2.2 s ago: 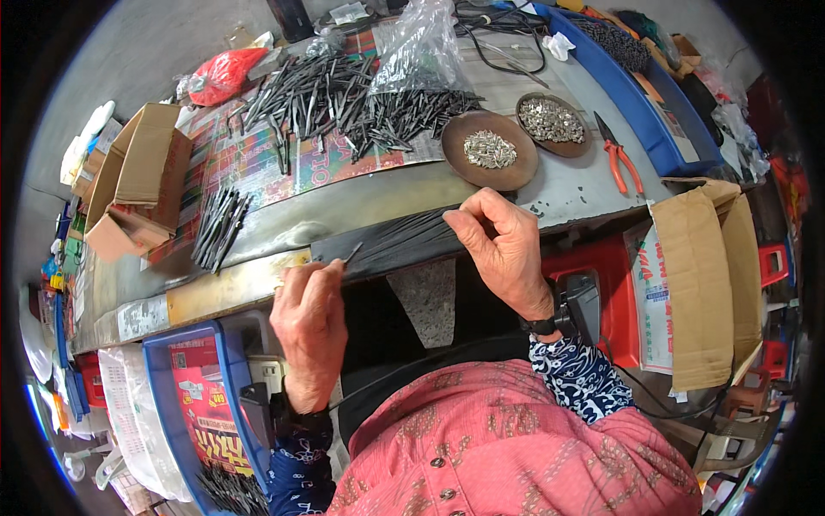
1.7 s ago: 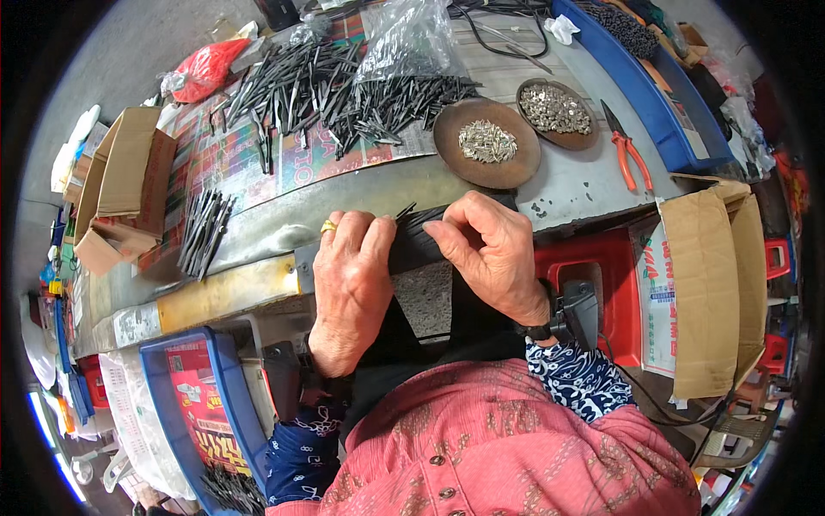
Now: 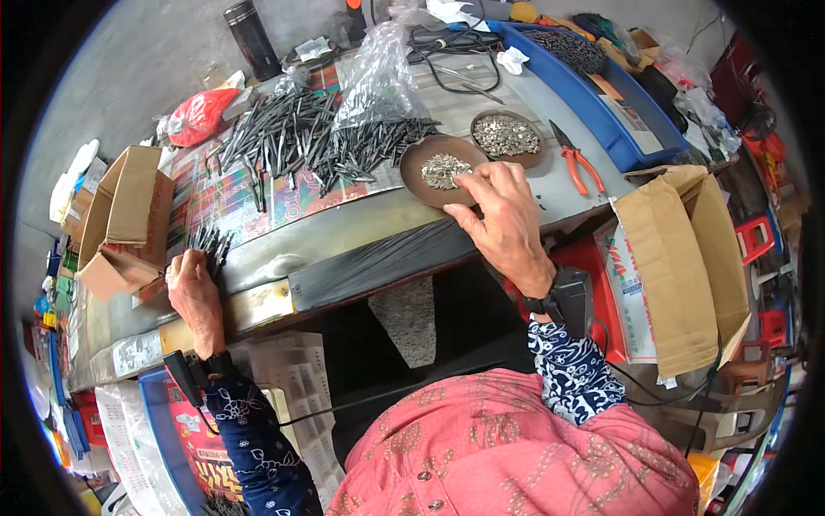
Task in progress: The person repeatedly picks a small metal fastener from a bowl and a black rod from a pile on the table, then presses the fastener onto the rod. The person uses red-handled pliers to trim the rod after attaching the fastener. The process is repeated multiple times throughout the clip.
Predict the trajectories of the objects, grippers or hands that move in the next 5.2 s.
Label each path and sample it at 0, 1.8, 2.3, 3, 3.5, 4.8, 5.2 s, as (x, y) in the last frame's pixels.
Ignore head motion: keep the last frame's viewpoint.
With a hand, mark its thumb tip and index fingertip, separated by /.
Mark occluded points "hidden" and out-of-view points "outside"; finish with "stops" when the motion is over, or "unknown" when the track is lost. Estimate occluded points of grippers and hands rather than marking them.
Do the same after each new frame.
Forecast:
long black rod: (259, 192) (256, 187) (249, 208) (339, 255) (380, 293) (386, 299) (385, 301)
small silver fastener: hidden (450, 210) (455, 211) (408, 253) (380, 285) (388, 286) (386, 293)
left hand: (199, 260)/(199, 257) (250, 195)/(241, 197) (243, 216)/(239, 220) (337, 261)/(333, 257) (390, 305)/(387, 292) (392, 315)/(387, 299) (395, 316)/(386, 303)
right hand: (453, 208)/(462, 180) (458, 213)/(461, 204) (464, 211)/(468, 206) (417, 252)/(426, 247) (393, 282)/(398, 275) (393, 291)/(397, 281) (397, 290)/(396, 282)

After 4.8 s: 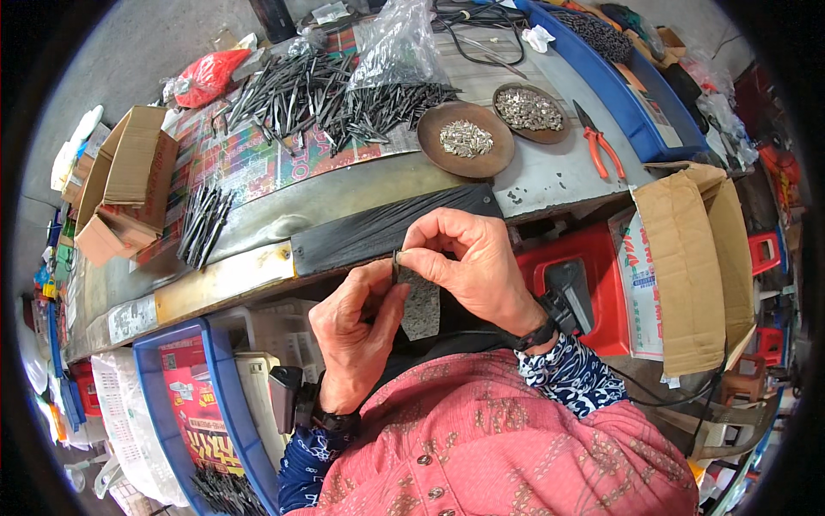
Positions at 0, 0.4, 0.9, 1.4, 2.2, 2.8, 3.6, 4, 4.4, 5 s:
long black rod: (394, 268) (393, 270) (397, 274) (388, 274) (392, 278) (368, 256) (346, 258) (350, 259) (375, 269) (389, 273)
short black prong: hidden hidden hidden hidden hidden hidden (385, 140) (365, 256) (381, 265) (396, 266)
left hand: (399, 286)/(396, 268) (402, 287)/(394, 273) (400, 292)/(394, 277) (394, 289)/(388, 274) (396, 291)/(389, 274) (370, 266)/(369, 262) (346, 264)/(347, 270) (349, 264)/(351, 271) (370, 277)/(378, 277) unknown
right hand: (403, 259)/(408, 249) (407, 259)/(408, 250) (409, 263)/(411, 254) (400, 265)/(400, 257) (401, 270)/(396, 258) (391, 226)/(392, 220) (388, 146)/(391, 141) (381, 250)/(374, 240) (387, 269)/(384, 250) (395, 249)/(394, 247)

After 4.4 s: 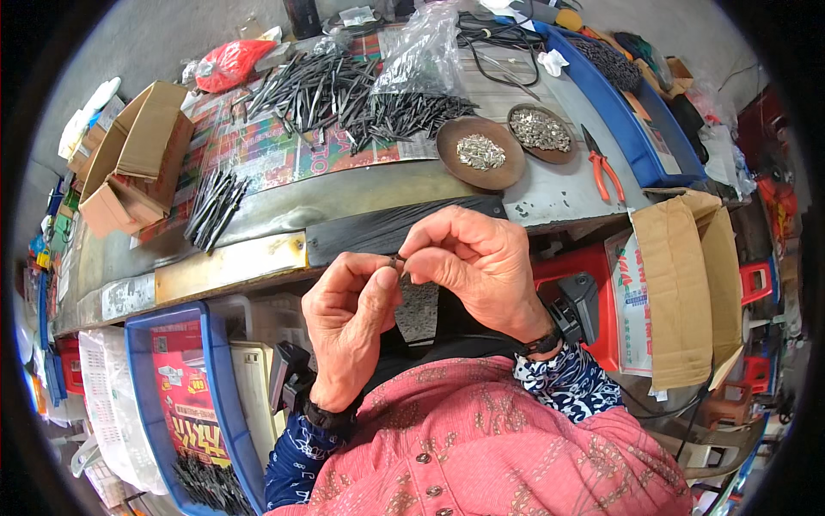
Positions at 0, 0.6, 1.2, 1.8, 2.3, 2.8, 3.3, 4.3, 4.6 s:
long black rod: (392, 263) (405, 268) (419, 274) (433, 263) (445, 272) (407, 225) (403, 208) (415, 210) (412, 211)
red-handled pliers: (599, 161) (599, 161) (599, 161) (599, 161) (599, 161) (599, 161) (600, 162) (453, 192) (451, 201)
short black prong: (401, 259) (416, 260) (421, 266) (435, 254) (447, 263) (410, 219) (405, 199) (418, 205) (415, 206)
right hand: (407, 263)/(404, 245) (418, 243)/(415, 243) (417, 253)/(417, 248) (430, 240)/(442, 240) (442, 244)/(449, 256) (576, 165)/(590, 160) (594, 166)/(607, 155) (467, 217)/(476, 196) (459, 217)/(471, 201)

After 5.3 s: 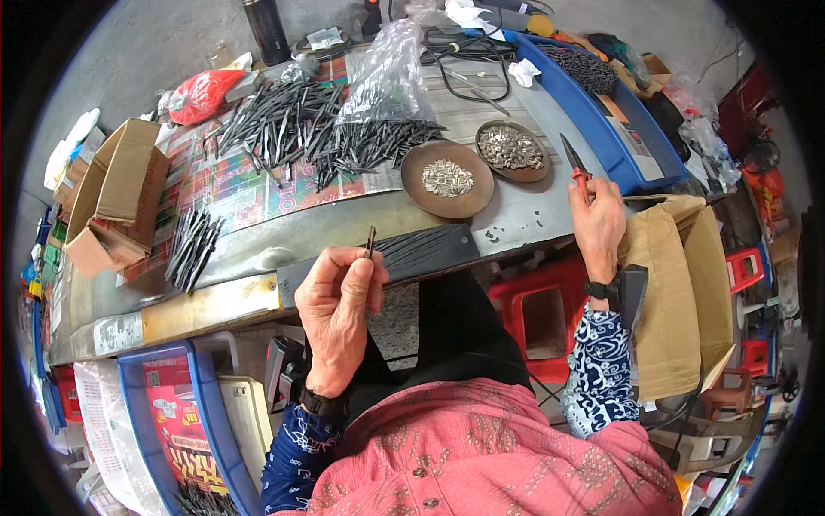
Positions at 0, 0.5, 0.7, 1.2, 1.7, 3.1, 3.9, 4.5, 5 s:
long black rod: (370, 248) (384, 257) (391, 260) (394, 257) (403, 263) (392, 292) (389, 273) (381, 285) (381, 282)
short black prong: (373, 235) (388, 240) (397, 244) (399, 241) (408, 244) (403, 276) (392, 256) (385, 263) (386, 261)
small round metal fastener: hidden hidden hidden hidden (453, 241) (392, 303) (387, 282) (382, 297) (380, 293)
left hand: (364, 260)/(374, 260) (380, 273)/(378, 256) (384, 275)/(382, 260) (384, 276)/(384, 264) (389, 283)/(392, 267) (372, 310)/(376, 301) (374, 299)/(373, 286) (371, 309)/(371, 295) (372, 306)/(372, 291)
right hand: (572, 187)/(586, 191) (554, 182)/(568, 170) (515, 186)/(523, 163) (507, 182)/(516, 169) (464, 240)/(466, 230) (400, 298)/(418, 261) (410, 312)/(401, 283) (392, 308)/(394, 282) (389, 296)/(393, 282)

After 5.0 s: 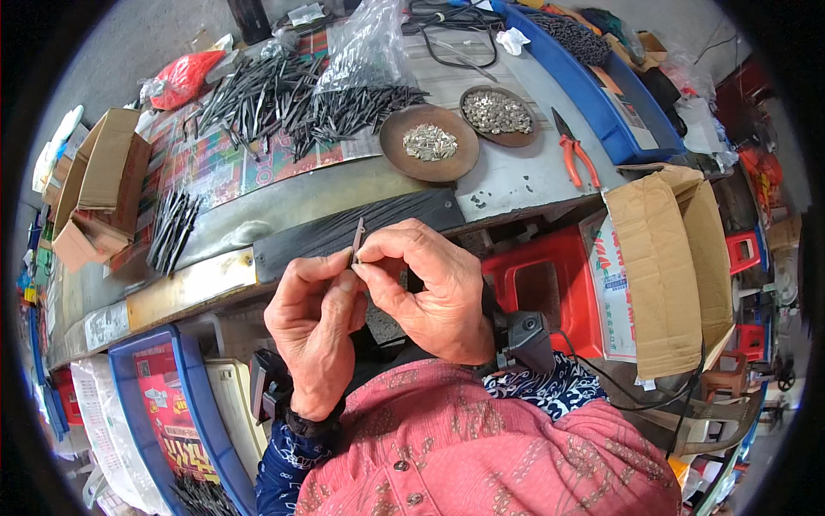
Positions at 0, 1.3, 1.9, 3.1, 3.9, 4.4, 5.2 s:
long black rod: (356, 249) (356, 260) (360, 253) (355, 268) (343, 248) (348, 237) (338, 215)
short black prong: (361, 227) (360, 239) (365, 235) (362, 247) (347, 233) (354, 224) (344, 208)
left hand: (347, 276)/(346, 260) (345, 280)/(345, 266) (350, 278)/(352, 266) (342, 286)/(342, 271) (335, 279)/(335, 274) (340, 275)/(336, 259) (317, 245)/(327, 225)
right hand: (365, 264)/(367, 248) (367, 282)/(369, 256) (359, 270)/(378, 268) (342, 278)/(353, 198) (333, 260)/(363, 263) (332, 248)/(363, 249) (364, 217)/(394, 220)

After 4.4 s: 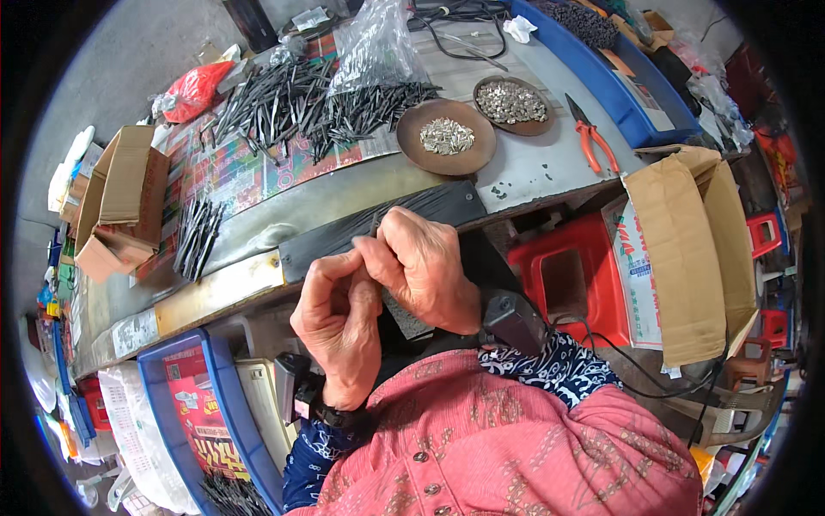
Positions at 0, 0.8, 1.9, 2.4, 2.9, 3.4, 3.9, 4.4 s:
long black rod: (371, 235) (360, 213) (195, 230) hidden hidden hidden hidden hidden
long black rod: (266, 152) (266, 152) (266, 152) (266, 152) (266, 152) (270, 154) (251, 166) (300, 233)
short black prong: (376, 222) (366, 207) hidden hidden hidden hidden hidden hidden
left hand: (365, 272)/(360, 256) (342, 244)/(350, 224) (188, 238)/(188, 236) (193, 232)/(190, 223) (251, 187)/(249, 179) (268, 157)/(248, 166) (248, 186)/(241, 191) (283, 238)/(280, 235)
right hand: (356, 246)/(387, 245) (386, 214)/(416, 215) (440, 189)/(456, 187) (444, 185)/(458, 154) (455, 186)/(465, 162) (457, 187)/(465, 166) (460, 181)/(465, 174) (466, 166)/(469, 159)

